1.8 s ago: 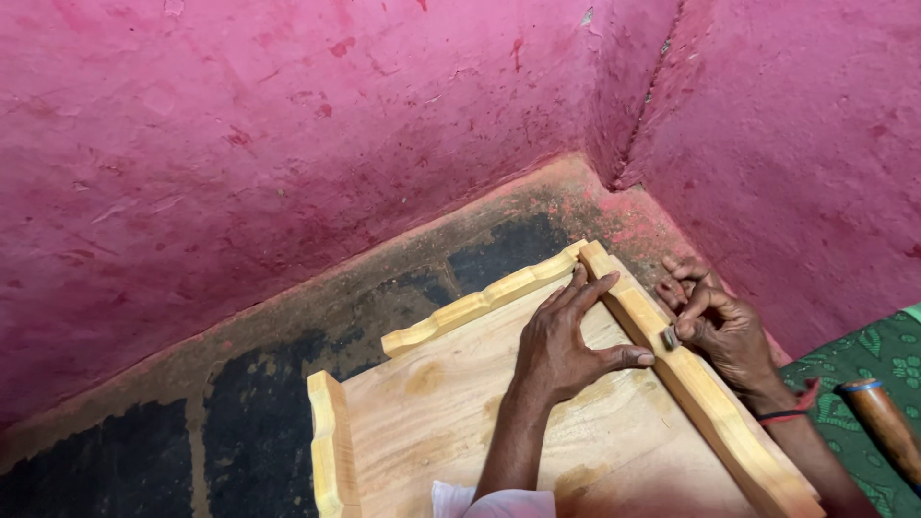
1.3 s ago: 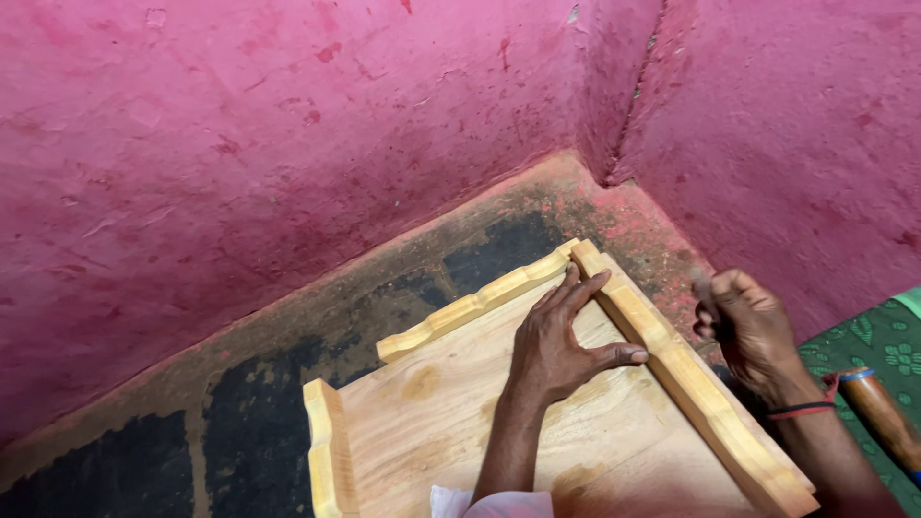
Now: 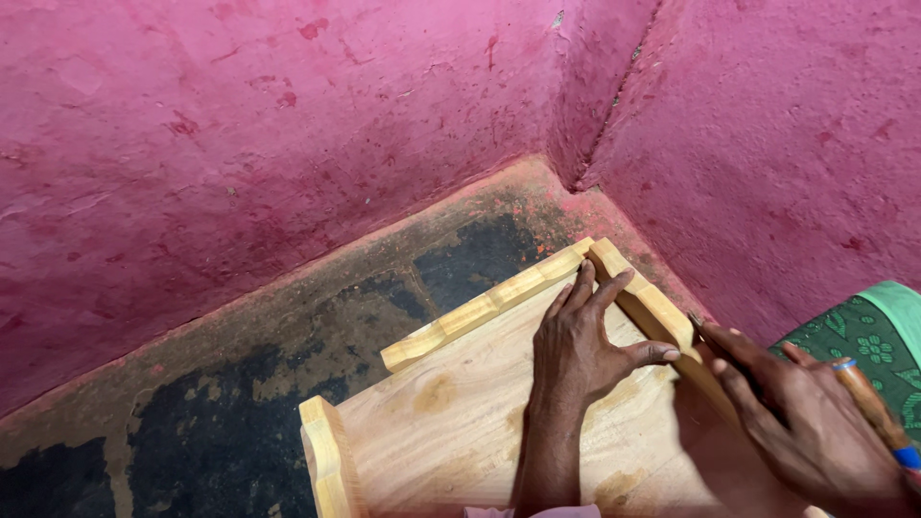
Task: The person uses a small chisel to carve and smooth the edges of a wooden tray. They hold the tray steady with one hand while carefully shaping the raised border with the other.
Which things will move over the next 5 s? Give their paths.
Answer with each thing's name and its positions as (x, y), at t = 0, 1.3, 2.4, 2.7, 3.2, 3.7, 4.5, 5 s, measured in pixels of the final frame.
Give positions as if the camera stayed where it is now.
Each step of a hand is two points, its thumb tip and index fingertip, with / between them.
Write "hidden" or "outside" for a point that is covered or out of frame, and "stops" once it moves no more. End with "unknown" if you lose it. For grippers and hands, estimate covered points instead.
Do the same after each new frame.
small flat metal chisel blade: (712, 342) (715, 332) (689, 347) (689, 342) (698, 330) (659, 294) (664, 297) (695, 336)
left hand: (685, 363)/(627, 271) (669, 344)/(632, 271) (634, 323)/(629, 274) (633, 319)/(603, 248) (632, 319)/(601, 246) (625, 321)/(601, 246) (639, 326)/(602, 246) (649, 328)/(602, 247)
right hand: (723, 368)/(710, 317) (696, 346)/(704, 333) (665, 355)/(709, 341) (665, 347)/(713, 340) (667, 340)/(714, 340) (669, 294)/(687, 301) (670, 310)/(688, 313) (679, 329)/(710, 326)

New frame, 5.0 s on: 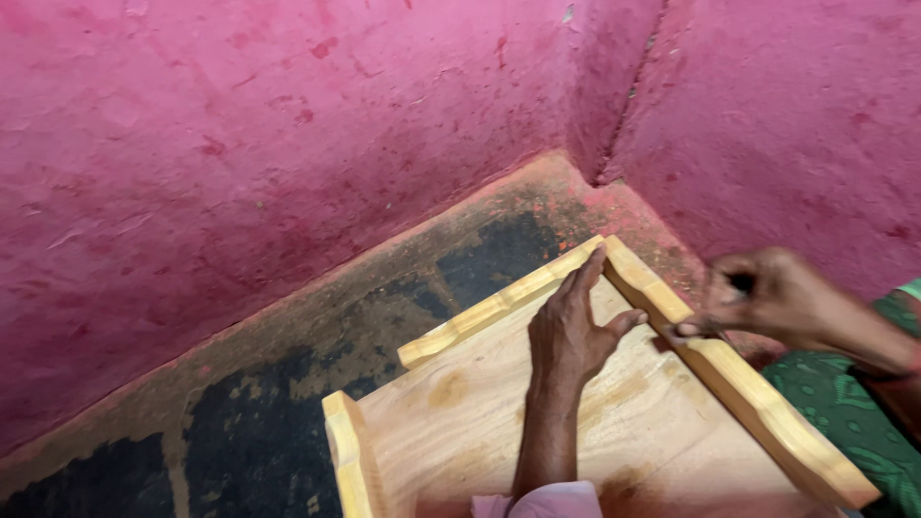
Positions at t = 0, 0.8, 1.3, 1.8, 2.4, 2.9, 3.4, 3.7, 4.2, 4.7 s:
small flat metal chisel blade: (699, 325) (690, 318) (707, 326) (707, 329) (698, 334) (682, 338) (686, 337) (705, 328) (718, 318) (693, 330)
right hand: (683, 320)/(715, 315) (676, 315)/(711, 309) (675, 328)/(719, 314) (675, 341)/(715, 323) (678, 348)/(715, 328) (666, 350)/(684, 325) (667, 345)/(703, 321) (680, 336)/(722, 314) (678, 332)/(723, 323) (676, 338)/(717, 323)

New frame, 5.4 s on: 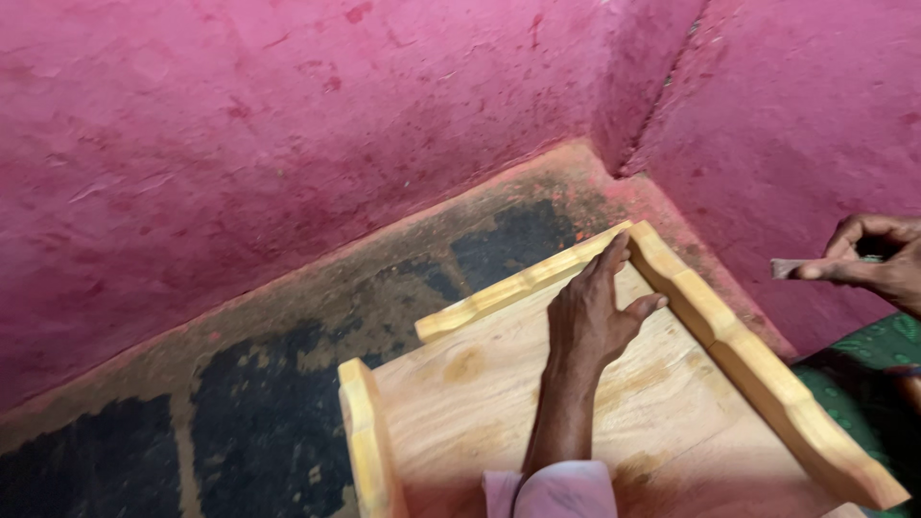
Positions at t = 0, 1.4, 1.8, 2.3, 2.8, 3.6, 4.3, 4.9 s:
small flat metal chisel blade: (817, 268) (796, 336) (765, 351) (790, 381) (847, 415) (745, 309) (799, 366) (743, 326)
left hand: (668, 303)/(619, 225) (675, 305)/(617, 229) (745, 413)/(650, 259) (755, 420)/(651, 268) (754, 415)/(650, 264) (760, 413)/(657, 265) (752, 406)/(656, 261) (746, 405)/(655, 266)
right hand: (797, 265)/(816, 271) (807, 328)/(794, 324) (759, 338)/(762, 346) (758, 335)/(769, 352) (866, 412)/(845, 402) (745, 317)/(752, 321) (779, 355)/(776, 354) (743, 333)/(755, 339)

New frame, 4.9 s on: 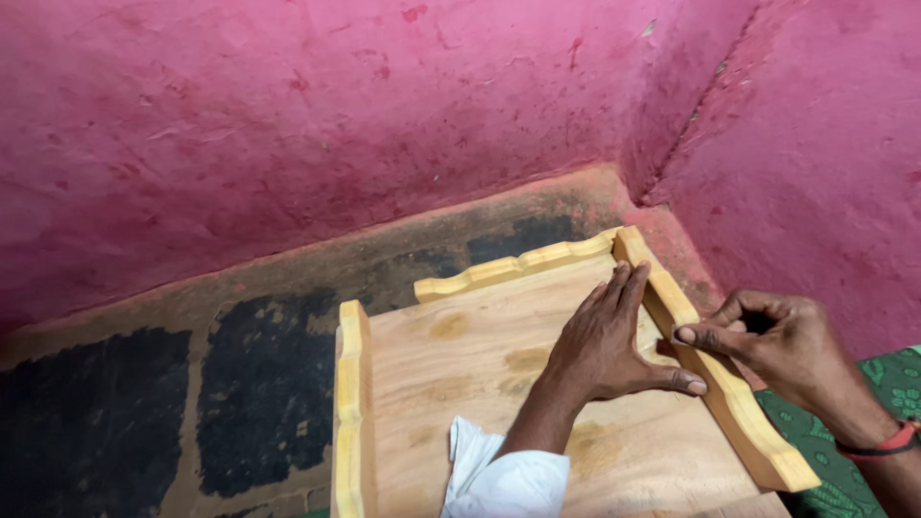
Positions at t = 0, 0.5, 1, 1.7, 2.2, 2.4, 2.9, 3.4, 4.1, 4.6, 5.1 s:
small flat metal chisel blade: (711, 332) (724, 363) (738, 358) (712, 297) (731, 318) (726, 307) (712, 281) (724, 301) (745, 335) (737, 333) (715, 321)
left hand: (696, 400)/(637, 264) (692, 389)/(636, 256) (694, 379)/(640, 253) (692, 372)/(639, 249) (695, 371)/(648, 250) (698, 367)/(649, 249) (699, 367)/(647, 249) (707, 383)/(647, 256) (712, 387)/(649, 255) (711, 388)/(644, 258) (706, 394)/(634, 260)
right hand: (709, 338)/(721, 348) (731, 369)/(752, 373) (707, 339)/(738, 341) (710, 311)/(735, 314) (695, 317)/(725, 319) (692, 315)/(723, 318) (695, 297)/(727, 302) (713, 315)/(751, 326) (720, 335)/(763, 345) (717, 338)/(756, 350) (689, 323)/(732, 331)

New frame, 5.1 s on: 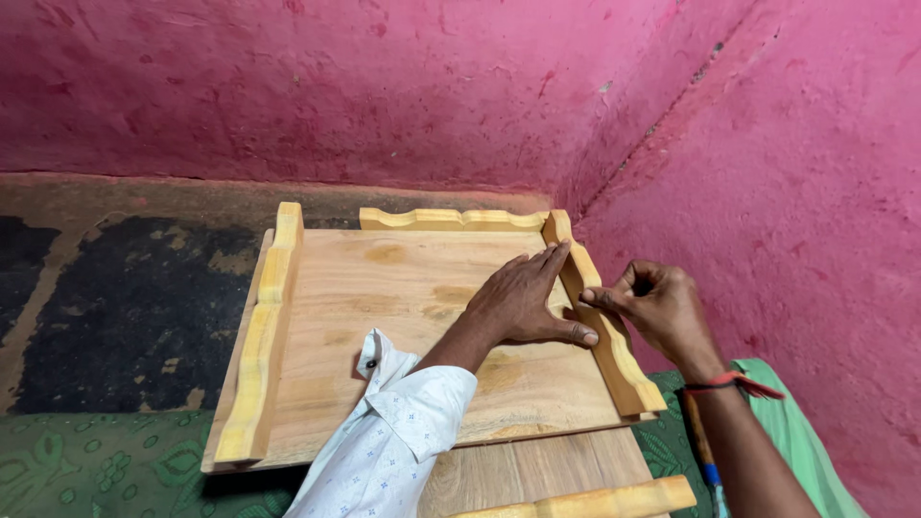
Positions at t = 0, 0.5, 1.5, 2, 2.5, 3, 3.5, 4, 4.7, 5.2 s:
small flat metal chisel blade: (613, 295) (616, 286) (615, 321) (615, 319) (620, 325) (603, 316) (614, 310) (608, 311) (605, 301) (604, 283)
left hand: (594, 351)/(562, 238) (597, 350)/(566, 240) (595, 318)/(578, 208) (610, 251)/(591, 183) (754, 433)/(776, 341) (799, 394)/(813, 316) (760, 372)/(768, 280) (634, 195)/(615, 114) (569, 286)/(545, 232) (570, 288)/(544, 234)
right hand: (593, 293)/(624, 306) (597, 290)/(627, 305) (599, 314)/(626, 326) (602, 309)/(625, 323) (613, 321)/(635, 335) (592, 311)/(608, 322) (600, 308)/(622, 319) (595, 306)/(620, 319) (594, 294)/(622, 307) (596, 287)/(620, 302)

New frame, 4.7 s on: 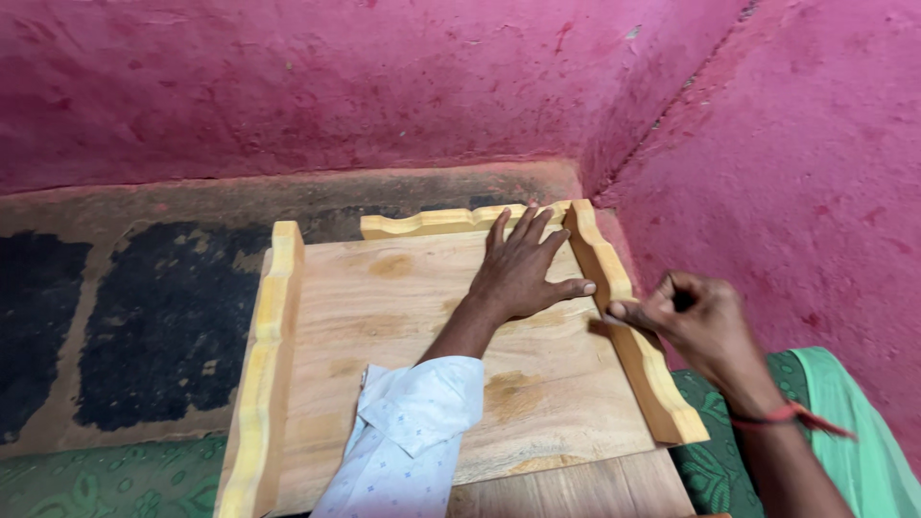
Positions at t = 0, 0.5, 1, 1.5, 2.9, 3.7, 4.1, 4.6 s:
small flat metal chisel blade: (639, 312) (638, 290) (647, 305) (665, 344) (647, 314) (668, 362) (653, 346) (651, 371)
left hand: (597, 293)/(566, 227) (598, 296)/(565, 229) (599, 292)/(568, 226) (602, 291)/(567, 225) (600, 294)/(563, 226) (601, 310)/(556, 221) stops
right hand: (626, 304)/(659, 318) (628, 295)/(657, 311) (639, 303)/(668, 319) (645, 333)/(677, 342) (636, 303)/(665, 325) (638, 345)/(676, 359) (634, 347)/(667, 352) (635, 371)/(693, 370)

